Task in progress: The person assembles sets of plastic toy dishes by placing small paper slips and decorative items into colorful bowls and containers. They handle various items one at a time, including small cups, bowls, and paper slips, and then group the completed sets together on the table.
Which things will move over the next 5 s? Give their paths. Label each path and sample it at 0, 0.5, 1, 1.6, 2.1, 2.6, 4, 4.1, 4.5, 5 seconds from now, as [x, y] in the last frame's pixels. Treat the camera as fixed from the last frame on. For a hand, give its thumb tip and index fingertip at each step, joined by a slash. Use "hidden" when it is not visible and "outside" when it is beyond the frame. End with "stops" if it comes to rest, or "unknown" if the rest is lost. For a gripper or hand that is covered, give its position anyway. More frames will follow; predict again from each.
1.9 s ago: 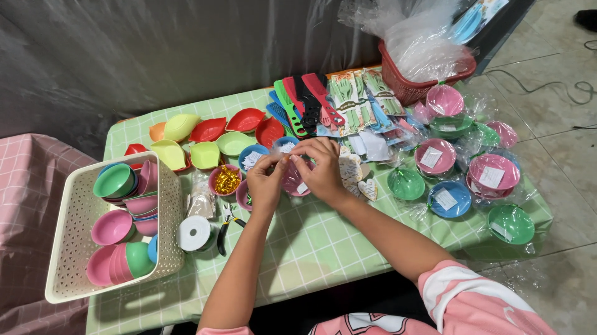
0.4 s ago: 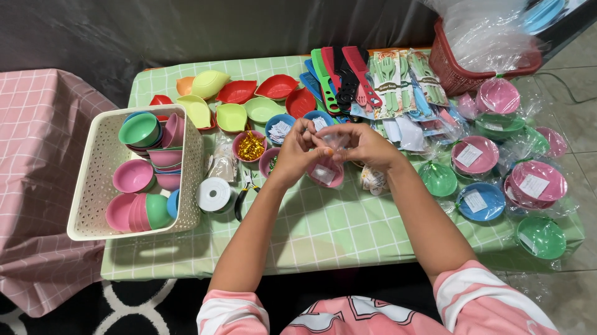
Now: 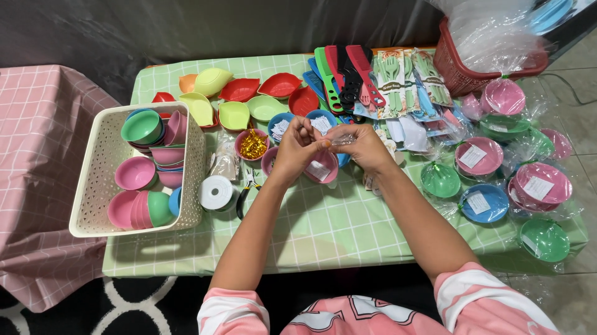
pink bowl wrapped in clear plastic with paper slip: [321, 166] [320, 163] [320, 153] [313, 147] [310, 131] [310, 129] [322, 155] [322, 154] [320, 155] [331, 152]
left hand: [333, 144]/[311, 130] [323, 140]/[326, 138] [326, 133]/[321, 138] [332, 137]/[328, 144] [334, 136]/[328, 137] [328, 136]/[333, 144] [338, 139]/[331, 132] [335, 138]/[331, 133] [328, 137]/[325, 138] [323, 129]/[322, 129]
right hand: [322, 150]/[327, 141] [325, 148]/[329, 140] [327, 134]/[331, 127] [325, 134]/[330, 129] [330, 128]/[332, 124] [335, 129]/[338, 126] [330, 133]/[332, 125] [334, 129]/[332, 128] [338, 122]/[328, 125] [328, 131]/[326, 126]

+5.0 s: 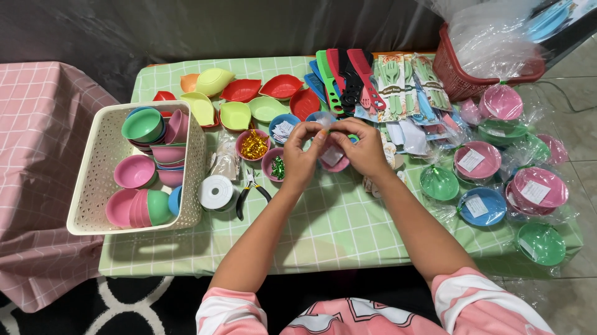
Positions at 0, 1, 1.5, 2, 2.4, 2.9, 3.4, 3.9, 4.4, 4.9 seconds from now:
pink bowl wrapped in clear plastic with paper slip: [332, 154] [328, 166] [327, 166] [328, 169] [335, 166] [330, 154] [333, 160] [331, 164] [333, 166] [335, 167]
left hand: [325, 130]/[324, 130] [315, 134]/[310, 109] [312, 125]/[313, 131] [321, 129]/[320, 128] [305, 121]/[303, 121] [330, 136]/[327, 128] [334, 135]/[331, 139] [335, 140]/[333, 146] [334, 144]/[332, 147] [337, 148]/[333, 149]
right hand: [330, 132]/[327, 127] [325, 139]/[327, 144] [321, 148]/[322, 146] [321, 149]/[322, 146] [328, 143]/[328, 142] [338, 126]/[331, 128] [347, 118]/[343, 117] [332, 128]/[333, 122] [326, 134]/[328, 128] [330, 131]/[333, 133]

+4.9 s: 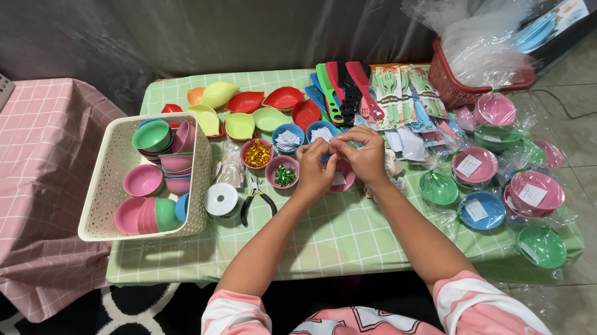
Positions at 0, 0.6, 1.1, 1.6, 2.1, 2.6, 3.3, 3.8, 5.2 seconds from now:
pink bowl wrapped in clear plastic with paper slip: [337, 174] [335, 171] [336, 169] [334, 168] [334, 171] [333, 171] [320, 156] [369, 161] [476, 160]
left hand: [338, 156]/[335, 157] [338, 148]/[333, 154] [340, 148]/[338, 151] [335, 149]/[333, 153] [335, 150]/[334, 155] [336, 150]/[333, 155] [311, 137]/[310, 144] [339, 146]/[344, 141] [344, 156]/[345, 150]
right hand: [331, 140]/[334, 141] [340, 130]/[342, 134] [335, 134]/[339, 135] [331, 137]/[335, 130] [342, 132]/[343, 130] [339, 133]/[339, 134] [316, 173]/[323, 120] [380, 183]/[373, 155] [525, 67]/[527, 67]

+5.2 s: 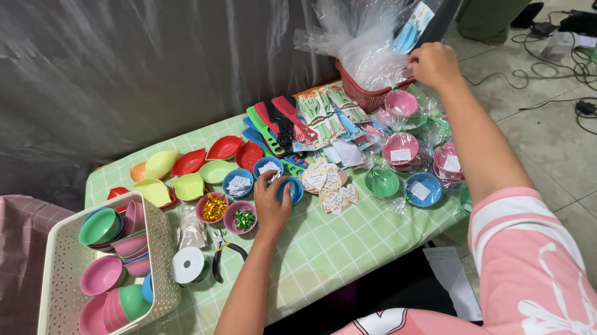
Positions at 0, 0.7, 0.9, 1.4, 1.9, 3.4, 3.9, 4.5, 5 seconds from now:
empty clear plastic bag: hidden hidden hidden hidden [379, 66] [261, 160] [276, 184] [283, 191] [287, 181]
left hand: [288, 184]/[288, 178] [289, 185]/[289, 179] [290, 185]/[289, 179] [291, 185]/[289, 180] [291, 186]/[290, 180] [245, 175]/[242, 170] [258, 177]/[254, 169] [252, 175]/[251, 174] [260, 175]/[256, 171]
right hand: [408, 65]/[410, 64] [395, 47]/[403, 45] [398, 42]/[406, 42] [392, 56]/[389, 51] [402, 68]/[386, 70] [278, 164]/[269, 146] [268, 163]/[267, 152] [271, 162]/[273, 158] [279, 145]/[278, 148]

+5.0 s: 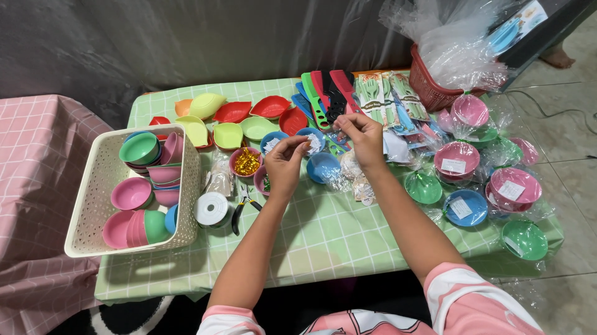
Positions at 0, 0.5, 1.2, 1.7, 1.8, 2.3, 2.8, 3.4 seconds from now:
empty clear plastic bag: [334, 156] [329, 157] [307, 117] [319, 126] [318, 124] [324, 125] [334, 102] [312, 124]
left hand: [309, 142]/[306, 137] [290, 135]/[288, 126] [277, 133]/[274, 133] [291, 138]/[275, 125] [284, 135]/[263, 125] [298, 143]/[301, 129] [304, 143]/[291, 127] [292, 119]/[286, 118]
right hand: [338, 117]/[335, 120] [327, 149]/[327, 118] [327, 127]/[331, 106] [344, 115]/[347, 116] [347, 111]/[350, 113] [349, 112]/[354, 110] [331, 123]/[331, 122] [322, 140]/[323, 137]

